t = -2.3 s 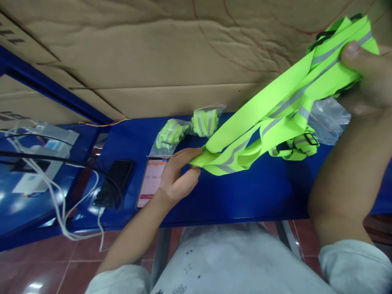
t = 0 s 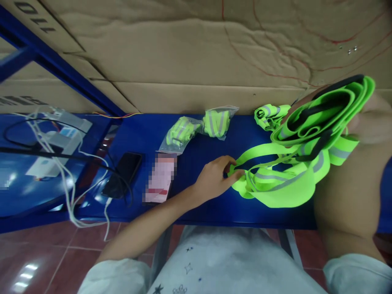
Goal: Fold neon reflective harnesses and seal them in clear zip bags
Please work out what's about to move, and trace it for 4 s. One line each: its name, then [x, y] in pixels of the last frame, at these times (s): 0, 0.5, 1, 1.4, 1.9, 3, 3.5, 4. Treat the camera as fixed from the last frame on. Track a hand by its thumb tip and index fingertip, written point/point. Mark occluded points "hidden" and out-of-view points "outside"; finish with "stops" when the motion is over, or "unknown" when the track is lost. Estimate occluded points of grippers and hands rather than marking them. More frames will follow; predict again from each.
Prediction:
neon reflective harness: [306, 143] [327, 146] [334, 119] [318, 120] [319, 102] [251, 150] [221, 153] [234, 139]
left hand: [242, 172]/[236, 168] [242, 187]/[237, 184] [211, 140]/[207, 137] [217, 147]/[205, 140] [219, 153]/[213, 139] [232, 179]/[199, 113] [233, 163]/[230, 150] [235, 175]/[240, 168]

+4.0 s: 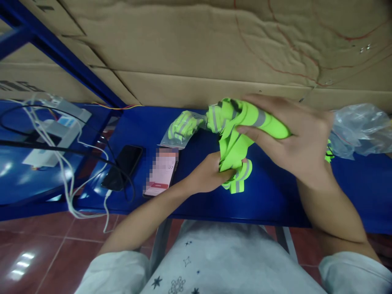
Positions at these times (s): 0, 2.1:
neon reflective harness: [240, 135] [320, 75]
left hand: [239, 172]/[244, 165] [244, 167]/[233, 169]
right hand: [240, 129]/[234, 102] [342, 50]/[330, 65]

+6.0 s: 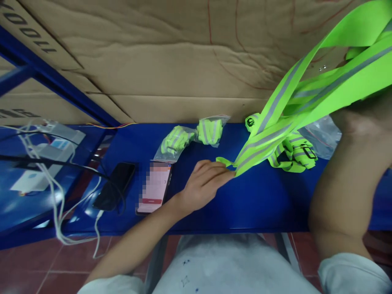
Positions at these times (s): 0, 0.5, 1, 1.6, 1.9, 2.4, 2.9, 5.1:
neon reflective harness: [318, 90] [287, 126] [249, 170] [224, 168] [221, 172] [220, 177] [222, 167] [216, 154]
left hand: [222, 176]/[234, 176] [228, 183]/[239, 185] unknown

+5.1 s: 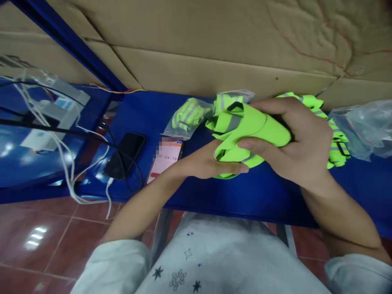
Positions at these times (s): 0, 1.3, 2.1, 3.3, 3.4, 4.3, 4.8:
neon reflective harness: [245, 135] [236, 155] [258, 149] [260, 162] [258, 159] [246, 156] [248, 159]
clear zip bag: hidden hidden hidden hidden hidden outside [377, 122]
left hand: [250, 173]/[243, 164] [258, 181]/[253, 180] [251, 174]/[255, 168] [267, 187]/[259, 146] [266, 181]/[252, 156] [256, 161]/[249, 145] [257, 167]/[247, 147]
right hand: [236, 143]/[241, 113] [229, 169]/[220, 136] [261, 139]/[255, 140] [257, 185]/[276, 148] [257, 179]/[270, 137] [257, 160]/[247, 145] [368, 135]/[374, 131]

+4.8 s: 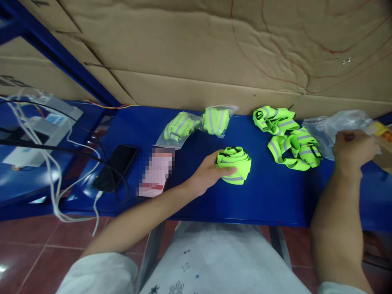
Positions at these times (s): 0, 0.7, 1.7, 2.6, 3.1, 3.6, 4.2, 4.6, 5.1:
neon reflective harness: [234, 165] [243, 183] [235, 165] [224, 160] [237, 152] [246, 154] [245, 161] [244, 162] [240, 162]
clear zip bag: [340, 129] [233, 141] [233, 124] [223, 134] [223, 137] [222, 158] [221, 162] [223, 163] [216, 161]
left hand: [241, 171]/[234, 154] [245, 194]/[239, 159] [242, 170]/[229, 155] [232, 154]/[221, 152] [221, 141]/[228, 149] [242, 176]/[235, 136] [233, 169]/[232, 136] [230, 171]/[229, 154] [237, 182]/[228, 152]
right hand: [336, 139]/[339, 136] [247, 157]/[245, 154] [256, 160]/[251, 156] [230, 170]/[218, 160] [236, 165]/[235, 145] [246, 157]/[242, 144] [242, 166]/[243, 152] [241, 167]/[238, 154] [236, 168]/[236, 151]

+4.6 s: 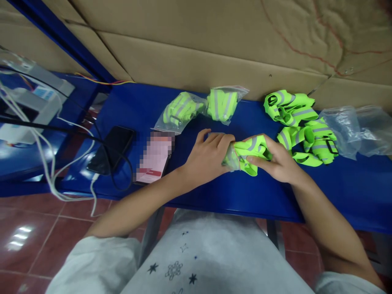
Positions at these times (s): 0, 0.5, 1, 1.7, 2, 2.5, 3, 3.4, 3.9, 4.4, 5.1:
neon reflective harness: [250, 154] [245, 153] [244, 150] [245, 151] [240, 152] [237, 152] [233, 151] [218, 147] [216, 152] [226, 168] [226, 173]
clear zip bag: [227, 154] [221, 150] [218, 151] [217, 152] [215, 152] [213, 150] [216, 150] [213, 147] [219, 152] [226, 168] [229, 169]
left hand: [232, 162]/[233, 143] [239, 174]/[232, 141] [237, 169]/[235, 136] [239, 178]/[247, 131] [236, 173]/[248, 134] [242, 182]/[249, 131] [236, 165]/[249, 134] [237, 159]/[248, 134] [250, 181]/[263, 145] [245, 151]/[242, 144] [241, 147]/[238, 147]
right hand: [246, 159]/[244, 144] [240, 159]/[241, 140] [240, 149]/[244, 142] [239, 153]/[248, 145] [235, 156]/[241, 148] [233, 153]/[239, 148] [230, 156]/[240, 155] [225, 190]/[223, 163] [242, 160]/[236, 165] [247, 157]/[242, 142] [244, 163]/[238, 147]

